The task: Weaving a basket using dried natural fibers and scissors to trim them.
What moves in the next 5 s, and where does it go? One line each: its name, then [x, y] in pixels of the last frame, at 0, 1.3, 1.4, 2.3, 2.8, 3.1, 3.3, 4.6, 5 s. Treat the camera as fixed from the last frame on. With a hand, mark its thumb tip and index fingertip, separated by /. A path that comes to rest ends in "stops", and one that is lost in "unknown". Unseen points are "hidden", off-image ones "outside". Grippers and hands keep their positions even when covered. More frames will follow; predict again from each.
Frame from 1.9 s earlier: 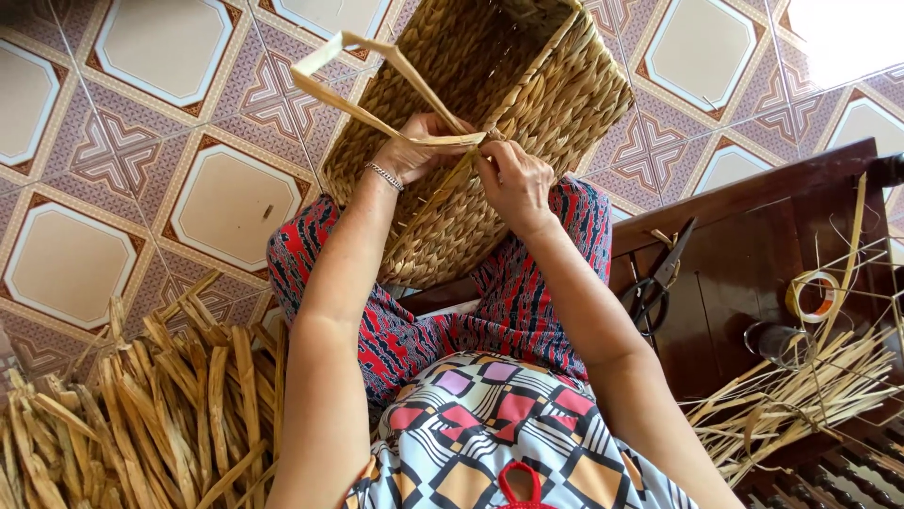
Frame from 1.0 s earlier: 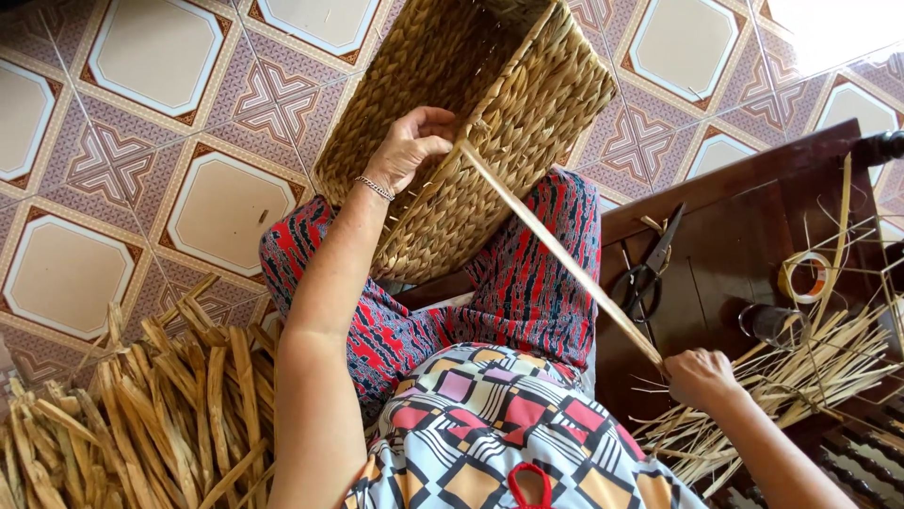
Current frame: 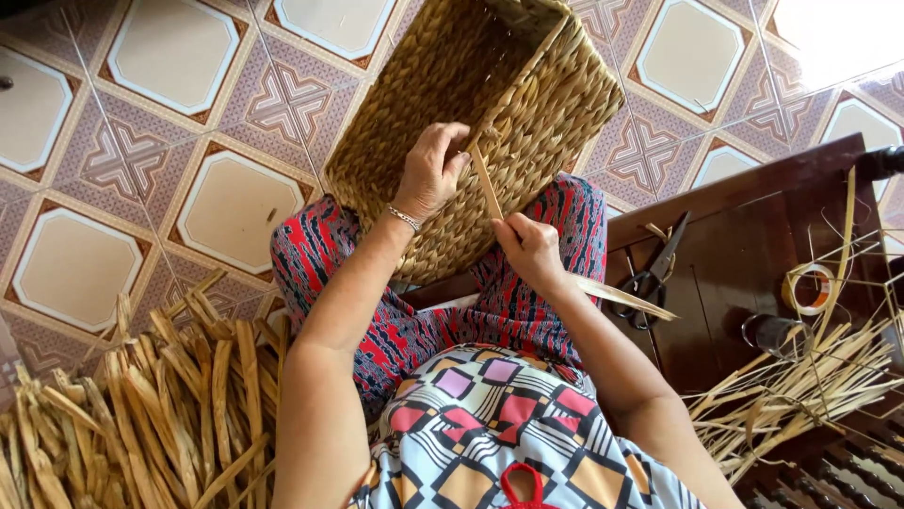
long dried fiber strip: [530, 254] [276, 93] [261, 90] [317, 68] [349, 40] [348, 42] [385, 62] [484, 212] [442, 206]
left hand: [467, 149]/[461, 136] [193, 68]/[115, 54] [208, 72]/[197, 49] [459, 137]/[455, 122] [469, 142]/[466, 127] [466, 150]/[470, 126] [465, 156]/[466, 133] [465, 153]/[456, 152] [463, 159]/[456, 150]
right hand: [497, 222]/[509, 236] [479, 147]/[501, 107] [479, 148]/[496, 124] [478, 147]/[496, 145] [477, 157]/[483, 148] [475, 155]/[484, 154] [502, 177]/[503, 179] [476, 206]/[490, 223] [440, 224]/[456, 233]

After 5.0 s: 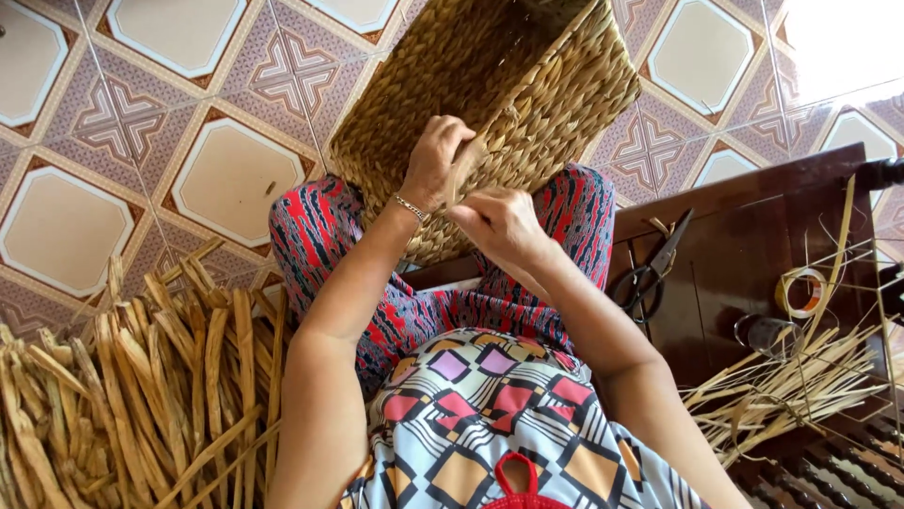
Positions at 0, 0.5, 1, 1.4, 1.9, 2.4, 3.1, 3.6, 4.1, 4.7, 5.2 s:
long dried fiber strip: [455, 191] [381, 95] [329, 68] [283, 75] [384, 80] [370, 62] [367, 57] [401, 32] [391, 32] [490, 168] [547, 268]
left hand: [477, 147]/[470, 137] [367, 66]/[375, 76] [258, 20]/[188, 4] [186, 22]/[193, 29] [406, 70]/[419, 100] [470, 141]/[468, 130] [468, 142]/[472, 128] [470, 142]/[474, 126] [471, 138]/[477, 123] [471, 140]/[473, 128] [472, 144]/[483, 131]
right hand: [454, 207]/[468, 218] [488, 150]/[494, 107] [487, 147]/[513, 94] [488, 148]/[522, 98] [486, 146]/[520, 98] [488, 150]/[491, 148] [479, 152]/[488, 142] [478, 153]/[488, 143] [484, 148]/[488, 149] [549, 265]/[552, 272] [627, 407]/[629, 401]

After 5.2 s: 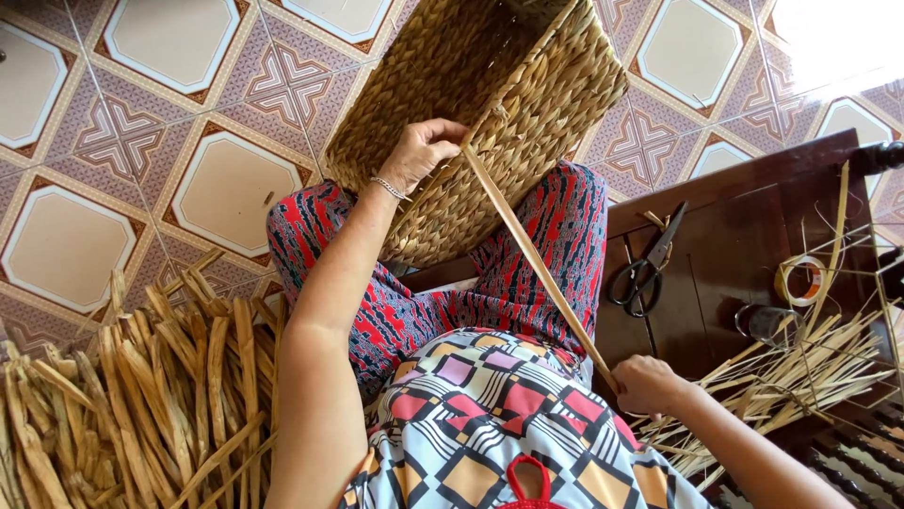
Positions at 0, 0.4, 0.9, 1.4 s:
long dried fiber strip: [540, 266] [542, 274] [487, 225] [488, 257]
left hand: [458, 147]/[467, 134] [467, 138]/[462, 134] [460, 140]/[452, 137] [444, 141]/[444, 145]
right hand: [624, 401]/[626, 395] [520, 224]/[527, 202] [481, 224]/[497, 242] [489, 187]/[497, 181]

